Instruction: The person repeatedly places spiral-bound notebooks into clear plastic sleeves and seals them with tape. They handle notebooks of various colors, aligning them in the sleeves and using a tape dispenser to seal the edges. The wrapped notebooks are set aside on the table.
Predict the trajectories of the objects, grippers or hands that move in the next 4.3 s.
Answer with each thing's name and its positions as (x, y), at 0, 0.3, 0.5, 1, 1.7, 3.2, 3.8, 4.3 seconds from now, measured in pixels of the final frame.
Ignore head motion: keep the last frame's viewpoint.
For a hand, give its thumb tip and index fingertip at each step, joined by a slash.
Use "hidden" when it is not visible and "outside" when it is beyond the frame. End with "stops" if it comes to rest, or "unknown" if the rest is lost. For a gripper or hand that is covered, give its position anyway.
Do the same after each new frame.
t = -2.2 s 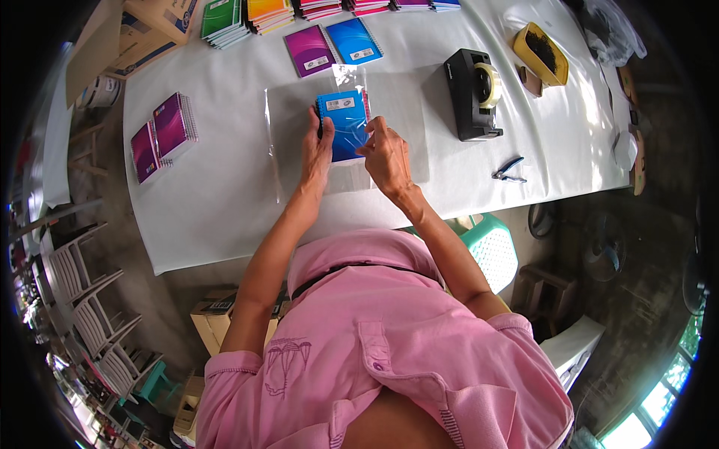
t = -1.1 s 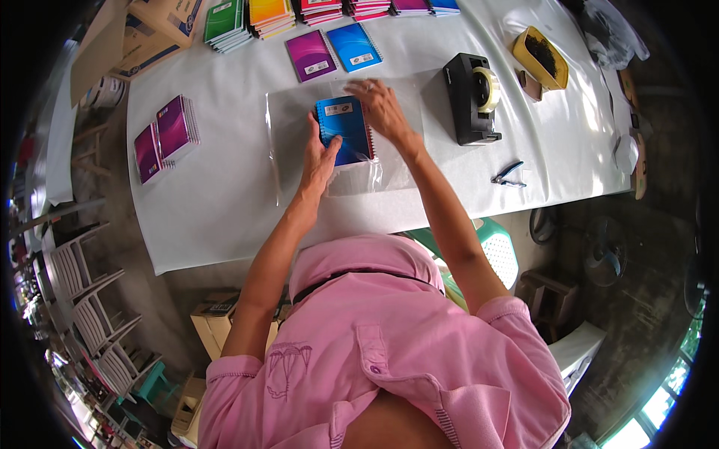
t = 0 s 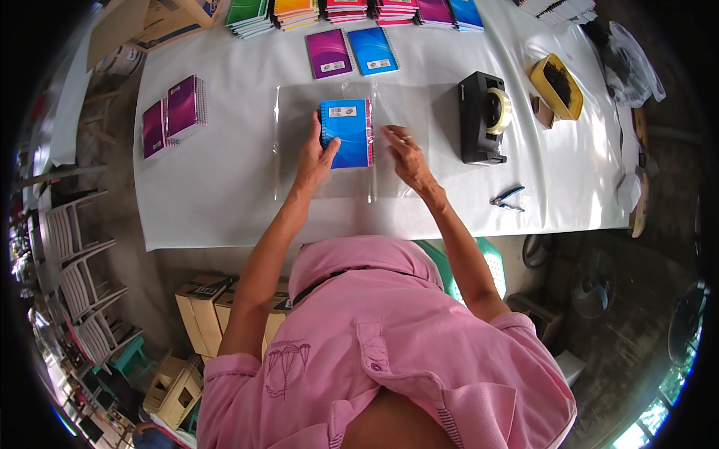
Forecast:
clear plastic wrapping sheet: (331, 143) (331, 143) (331, 142) (337, 137) (348, 139) (353, 143) (348, 143) (346, 142)
left hand: (340, 137)/(316, 110) (340, 137)/(317, 111) (317, 140)/(290, 116) (318, 176)/(313, 141) (333, 131)/(320, 122) (353, 124)/(375, 118) (348, 122)/(404, 88) (345, 123)/(399, 86)
right hand: (394, 149)/(384, 127) (406, 152)/(387, 132) (368, 153)/(350, 141) (354, 147)/(348, 142) (339, 142)/(347, 142) (367, 163)/(355, 147) (503, 147)/(505, 146) (501, 149)/(492, 152)

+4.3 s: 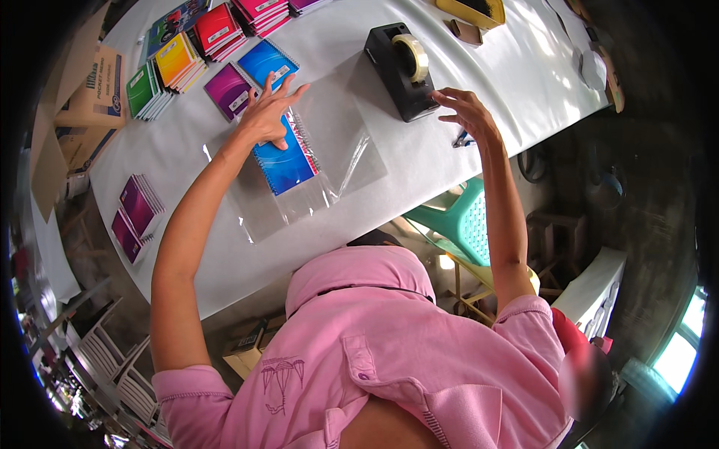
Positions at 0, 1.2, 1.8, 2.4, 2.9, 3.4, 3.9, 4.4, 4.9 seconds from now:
left hand: (277, 146)/(307, 84) (286, 144)/(309, 83) (267, 152)/(251, 151) (288, 185)/(236, 147) (277, 190)/(259, 161) (280, 189)/(273, 158) (272, 162)/(273, 143) (268, 160)/(281, 140) (268, 177)/(286, 142)
right hand: (435, 91)/(430, 98) (296, 161)/(314, 141) (320, 129)/(322, 123) (298, 177)/(302, 123) (310, 180)/(308, 134) (301, 190)/(296, 145) (289, 150)/(296, 140) (294, 147)/(286, 139) (437, 88)/(447, 88)

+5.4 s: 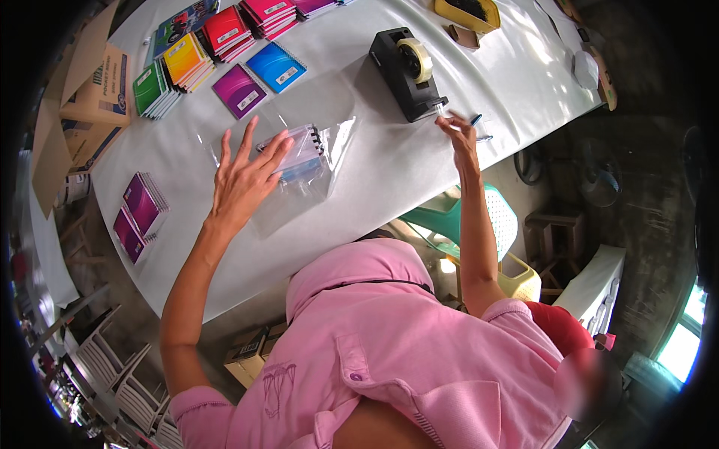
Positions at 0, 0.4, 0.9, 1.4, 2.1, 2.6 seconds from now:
strip of clear tape: (440, 111) (300, 145) (290, 175) (304, 186) (299, 166) hidden
left hand: (272, 175)/(291, 138) (273, 174)/(289, 142) (277, 173)/(290, 139) (275, 172)/(289, 137) (301, 158)/(301, 125) (298, 159)/(288, 91)
right hand: (440, 121)/(439, 123) (306, 138)/(306, 152) (291, 170)/(296, 183) (307, 182)/(310, 194) (303, 167)/(308, 184) (285, 191)/(270, 185)

